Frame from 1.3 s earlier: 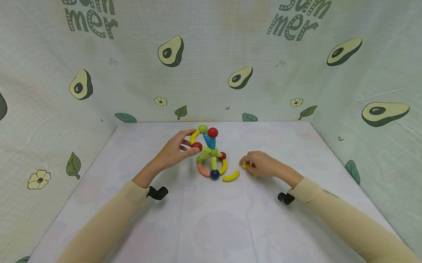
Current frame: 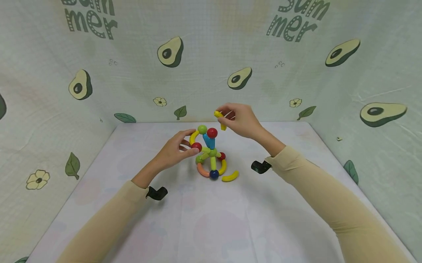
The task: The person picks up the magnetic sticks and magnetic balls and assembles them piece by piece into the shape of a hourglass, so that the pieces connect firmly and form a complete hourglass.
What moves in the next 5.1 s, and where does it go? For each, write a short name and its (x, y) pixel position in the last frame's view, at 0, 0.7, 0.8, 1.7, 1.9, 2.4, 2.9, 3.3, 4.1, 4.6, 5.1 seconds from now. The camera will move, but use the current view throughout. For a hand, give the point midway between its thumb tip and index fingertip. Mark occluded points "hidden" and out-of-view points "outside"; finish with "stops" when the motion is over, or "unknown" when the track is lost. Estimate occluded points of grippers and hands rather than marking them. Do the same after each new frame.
yellow curved magnetic stick: (222, 120) (214, 117) (215, 117) (218, 123) (216, 126) (216, 126) (216, 125) (213, 125) (209, 125) stops
left hand: (198, 140) (199, 141) (199, 141) (199, 141) (200, 141) (199, 141) (199, 140) (201, 140) (206, 140) stops
right hand: (219, 116) (211, 115) (211, 116) (217, 123) (216, 125) (220, 133) (223, 131) (221, 130) (217, 128) (225, 131) (237, 159)

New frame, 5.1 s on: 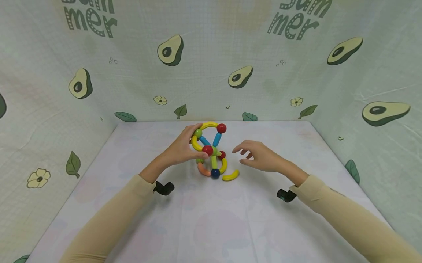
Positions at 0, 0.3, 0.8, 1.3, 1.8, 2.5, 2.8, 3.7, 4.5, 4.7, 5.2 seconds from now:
yellow curved magnetic stick: (231, 177) (231, 177) (230, 178) (233, 174) (237, 161) (234, 134) (233, 134) (228, 137) (227, 139) (227, 139) hidden
right hand: (238, 158) (235, 174) (231, 181) (232, 176) (237, 163) (234, 133) (232, 130) (227, 132) stops

